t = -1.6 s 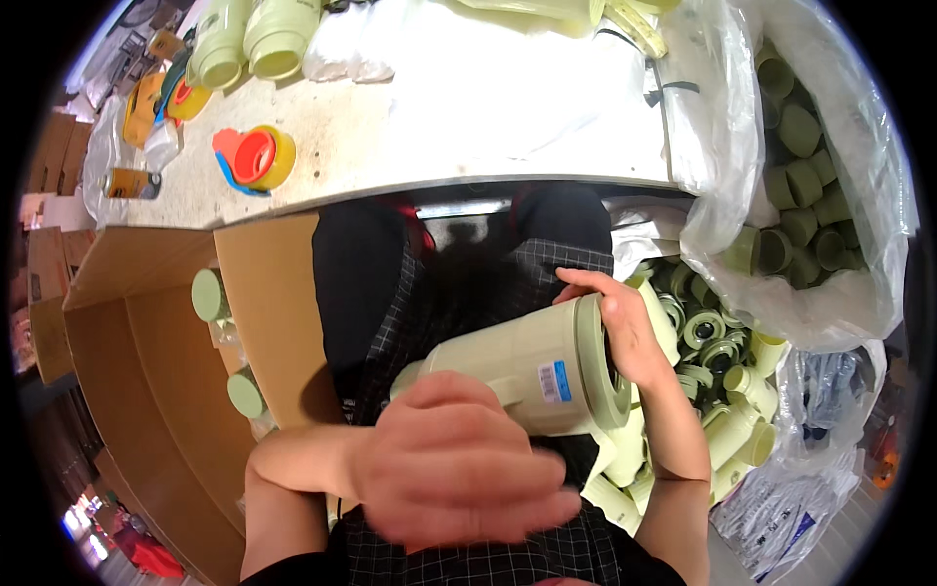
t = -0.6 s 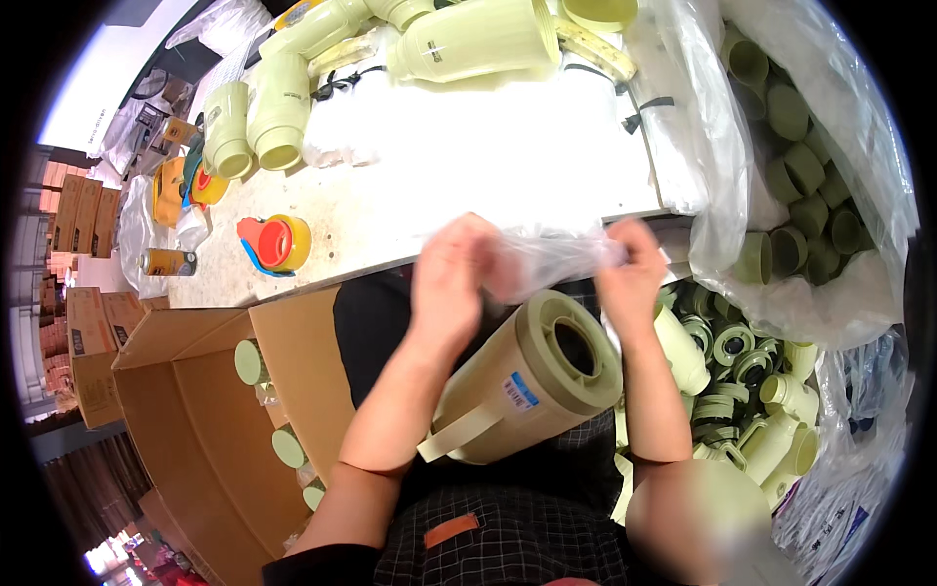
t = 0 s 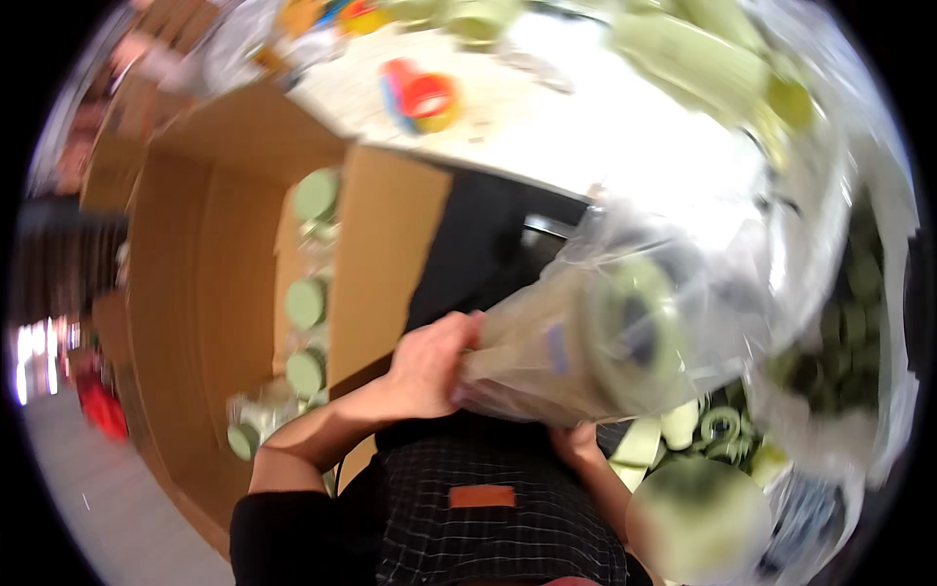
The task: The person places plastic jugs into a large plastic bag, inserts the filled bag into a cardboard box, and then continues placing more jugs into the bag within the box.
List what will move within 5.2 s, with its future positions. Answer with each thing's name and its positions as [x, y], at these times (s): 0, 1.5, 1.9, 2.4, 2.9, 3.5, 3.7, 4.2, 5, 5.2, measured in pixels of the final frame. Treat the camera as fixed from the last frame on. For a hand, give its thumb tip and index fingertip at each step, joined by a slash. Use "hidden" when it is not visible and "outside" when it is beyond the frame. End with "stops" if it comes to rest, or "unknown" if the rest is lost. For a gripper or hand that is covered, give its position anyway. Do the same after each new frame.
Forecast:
pale green plastic jug: [564, 344] hidden hidden hidden hidden hidden hidden hidden hidden [268, 383]
pale green plastic jug: hidden [675, 413] [671, 473] [551, 281] [545, 316] [588, 351] [581, 365] [558, 341] [584, 347] [575, 360]
green cup-shaped cap: hidden hidden hidden [748, 370] [618, 394] hidden hidden hidden [484, 370] hidden
green threaded base ring: hidden hidden hidden hidden hidden hidden hidden hidden [711, 315] [667, 344]
left hand: [477, 376]/[484, 319] [461, 208]/[473, 183] [685, 455]/[715, 436] [485, 225]/[504, 227] [485, 241]/[502, 252] [609, 389]/[663, 324] [564, 405]/[598, 333] [552, 322]/[556, 302] [546, 329]/[569, 308] [533, 343]/[559, 317]
right hand: [533, 399]/[548, 368] [649, 384]/[653, 384] [737, 458]/[746, 446] [772, 388]/[765, 358] [700, 429]/[727, 363] [686, 368]/[680, 368] [630, 403]/[647, 396] [636, 400]/[642, 393] [691, 362]/[713, 316] [646, 408]/[664, 341]

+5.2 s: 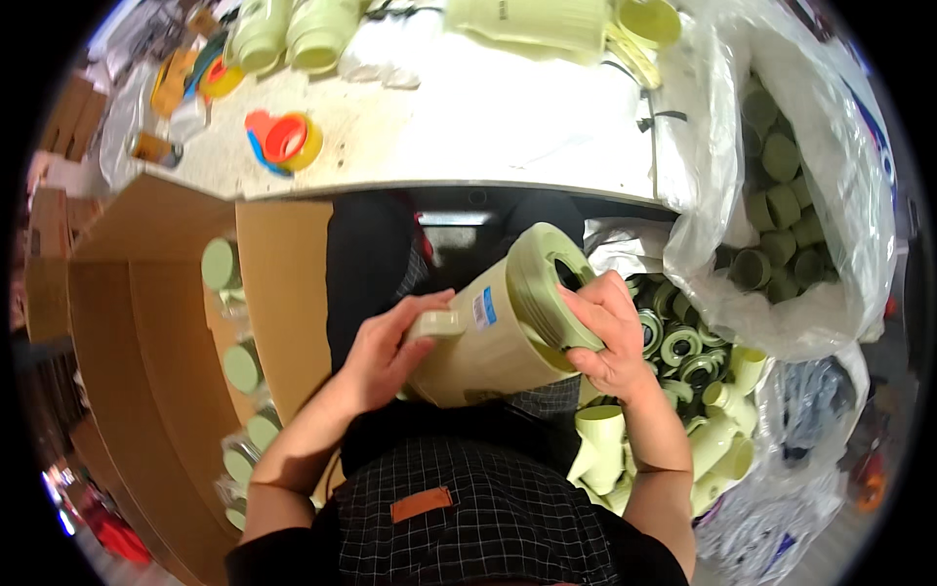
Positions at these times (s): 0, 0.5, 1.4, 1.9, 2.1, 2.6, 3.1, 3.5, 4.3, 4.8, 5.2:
pale green plastic jug: [483, 337] [501, 327] [490, 322] [485, 309] [485, 309] [485, 309] [279, 276] [244, 388] hidden hidden hidden
green cup-shaped cap: hidden hidden [408, 381] [408, 382] [408, 383] [408, 385] [266, 389] [222, 387] hidden hidden hidden
green threaded base ring: [553, 289] [554, 292] [560, 283] [556, 268] [556, 268] [556, 268] [172, 213] hidden hidden hidden hidden
clear plastic bag: hidden hidden [517, 122] [537, 136] [566, 170] [548, 212] [237, 288] [244, 393] hidden hidden hidden
pale green plastic jug: [527, 22] [527, 22] [527, 22] [527, 22] [527, 22] [527, 22] [527, 22] [527, 22] [465, 227] [414, 326] [434, 231]
left hand: [431, 337]/[445, 303] [474, 392]/[463, 335] [510, 146]/[512, 140] [549, 178]/[558, 184] [546, 196]/[541, 194] [480, 190]/[479, 167] [300, 390]/[271, 368] [257, 406]/[273, 404] [329, 208]/[335, 184] [343, 284]/[354, 282] [334, 230]/[355, 216]
right hand: [557, 358]/[551, 287] [560, 313]/[553, 271] [561, 273]/[549, 230] [555, 186]/[570, 180] [606, 208]/[605, 199] [606, 269]/[605, 268] [384, 415]/[355, 352] [371, 400]/[337, 358] [555, 154]/[533, 151] [760, 249]/[763, 268] [701, 278]/[680, 246]

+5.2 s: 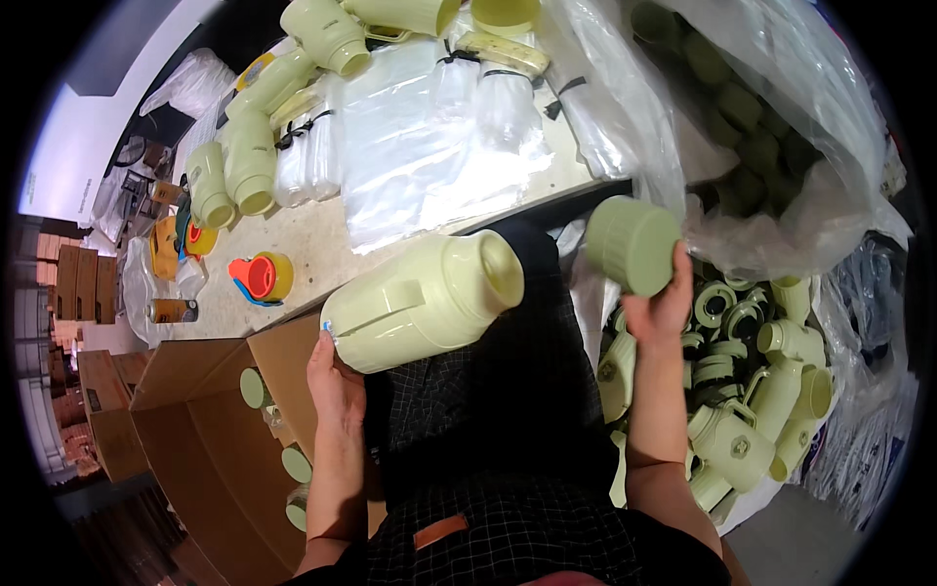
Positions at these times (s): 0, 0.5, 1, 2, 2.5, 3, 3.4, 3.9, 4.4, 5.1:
pale green plastic jug: [417, 300] [389, 355] [468, 347] [442, 377] [485, 359] [469, 396] [480, 389] [494, 406] [484, 373] [480, 359]
green cup-shaped cap: [632, 245] [477, 341] hidden hidden hidden hidden hidden [407, 437] [411, 422] [415, 430]
green threaded base ring: hidden hidden hidden hidden [644, 322] [509, 356] [509, 351] [565, 386] [537, 333] [515, 310]
clear plastic bag: hidden hidden hidden hidden hidden hidden hidden hidden [412, 170] [432, 169]
pale green jug with flower emblem: hidden hidden [388, 236] [388, 236] [388, 236] [388, 236] [388, 236] [385, 220] [372, 110] [372, 110]
left hand: [323, 333]/[339, 314] [291, 356]/[307, 336] [469, 378]/[425, 282] [390, 401]/[380, 370] [418, 388]/[420, 352] [426, 411]/[427, 369] [456, 439]/[433, 396] [397, 303]/[366, 284] [437, 199]/[434, 194] [408, 152]/[425, 162]
right hand: [680, 242]/[647, 218] [500, 372]/[510, 294] [653, 303]/[655, 288] [662, 339]/[678, 319] [656, 326]/[673, 311] [521, 441]/[502, 367] [528, 403]/[507, 351] [537, 304]/[510, 307] [486, 266]/[473, 269] [464, 240]/[468, 218]

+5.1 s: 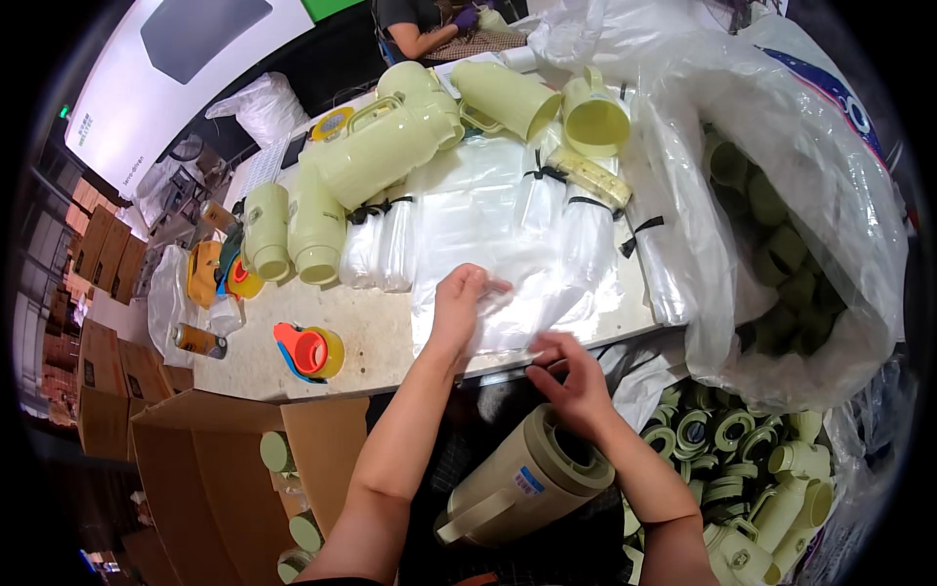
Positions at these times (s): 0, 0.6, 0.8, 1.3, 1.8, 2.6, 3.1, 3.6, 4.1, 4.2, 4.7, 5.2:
pale green plastic jug: [524, 481] [524, 481] [524, 481] [407, 455] [304, 499] hidden hidden hidden hidden hidden hidden hidden
green cup-shaped cap: [448, 537] [450, 542] [451, 543] [338, 517] [285, 496] hidden hidden hidden hidden hidden hidden hidden
green threaded base ring: [570, 450] [570, 450] [570, 450] [345, 405] hidden hidden hidden hidden hidden hidden hidden hidden
clear plastic bag: [505, 293] [576, 362] [561, 384] [380, 430] [307, 501] hidden hidden hidden hidden hidden hidden hidden
pale green plastic jug: hidden hidden hidden hidden hidden [653, 468] [517, 493] [522, 484] [473, 459] [462, 483] [464, 474] [483, 454]
green cup-shaped cap: hidden hidden hidden hidden hidden hidden hidden hidden [577, 470] [540, 521] hidden hidden
left hand: [485, 271]/[499, 284] [507, 396]/[506, 395] [496, 382]/[496, 367] [399, 542]/[372, 528] [308, 539]/[315, 541] [534, 485]/[551, 471] [472, 467]/[476, 470] [453, 465]/[462, 460] [405, 456]/[425, 452] [391, 463]/[410, 457] [428, 421]/[443, 444] [507, 532]/[457, 455]
right hand: [529, 374]/[536, 352] [647, 348]/[651, 352] [636, 394]/[630, 398] [459, 555]/[444, 518] [472, 554]/[448, 529] [680, 452]/[687, 460] [675, 353]/[693, 328] [774, 273]/[779, 245] [620, 473]/[607, 402] [553, 549]/[552, 492] [578, 506]/[583, 484] [639, 438]/[651, 414]

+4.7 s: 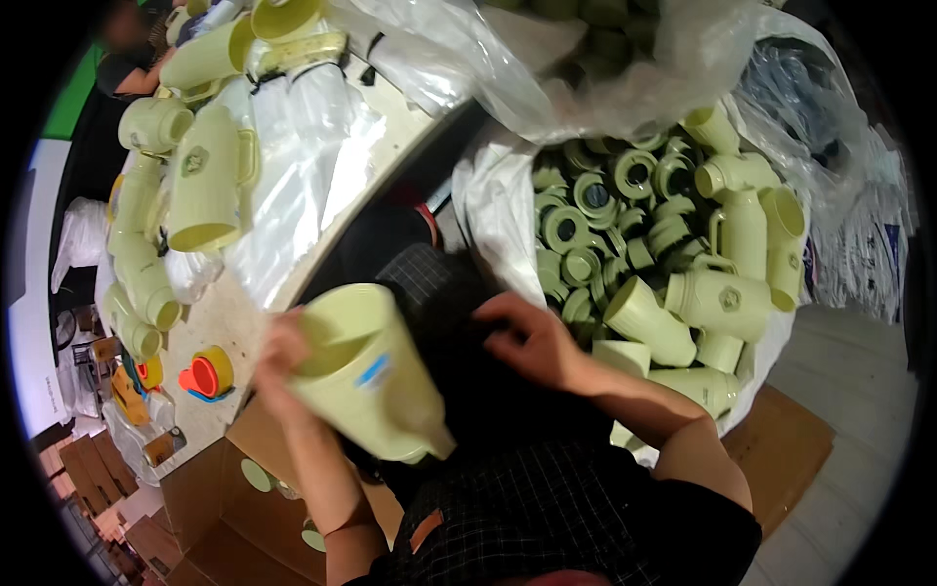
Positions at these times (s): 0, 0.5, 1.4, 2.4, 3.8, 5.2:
pale green plastic jug: [369, 374] [379, 340] [430, 354] [434, 361] [443, 348] [445, 349]
left hand: [267, 348]/[302, 359] [430, 406]/[324, 361] [387, 410]/[373, 384] [380, 424]/[374, 391] [397, 399]/[382, 373] [390, 402]/[378, 372]
right hand: [495, 341]/[483, 315] [555, 242]/[554, 214] [514, 245]/[513, 229] [474, 274]/[481, 232] [465, 284]/[477, 232] [492, 234]/[484, 218]

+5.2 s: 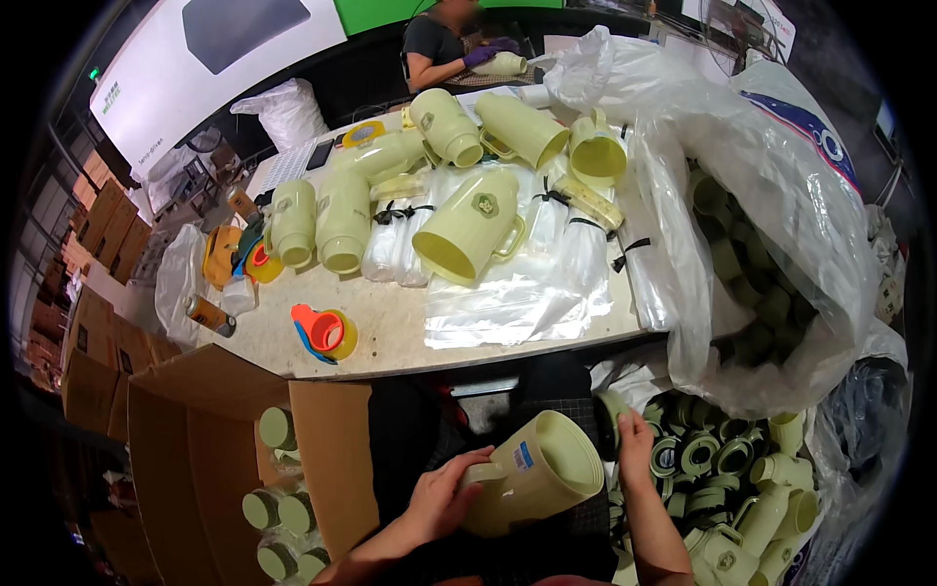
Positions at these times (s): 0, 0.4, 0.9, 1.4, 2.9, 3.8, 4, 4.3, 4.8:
pale green plastic jug: [533, 476] [512, 480] [507, 484] [525, 480] [516, 475] [509, 453] [508, 463] [442, 443] [249, 450]
green cup-shaped cap: hidden hidden hidden hidden hidden hidden [437, 519] [312, 484] [227, 442]
green threaded base ring: [612, 419] [557, 444] [556, 454] [562, 449] [565, 457] [553, 414] [541, 424] [431, 390] hidden
clear plastic bag: hidden hidden hidden hidden [515, 319] [553, 342] [529, 398] [432, 426] [254, 453]
left hand: [477, 486]/[489, 460] [469, 488]/[474, 464] [461, 492]/[470, 467] [484, 514]/[477, 488] [510, 325]/[505, 320] [500, 369]/[498, 360] [490, 442]/[477, 399] [411, 530]/[392, 502] [264, 461]/[271, 462]
right hand: [615, 419]/[612, 405] [555, 496]/[552, 453] [559, 509]/[547, 472] [576, 480]/[564, 442] [544, 407]/[536, 396] [623, 357]/[624, 359] [588, 440]/[587, 429] [473, 541]/[458, 512] [360, 500]/[335, 466]

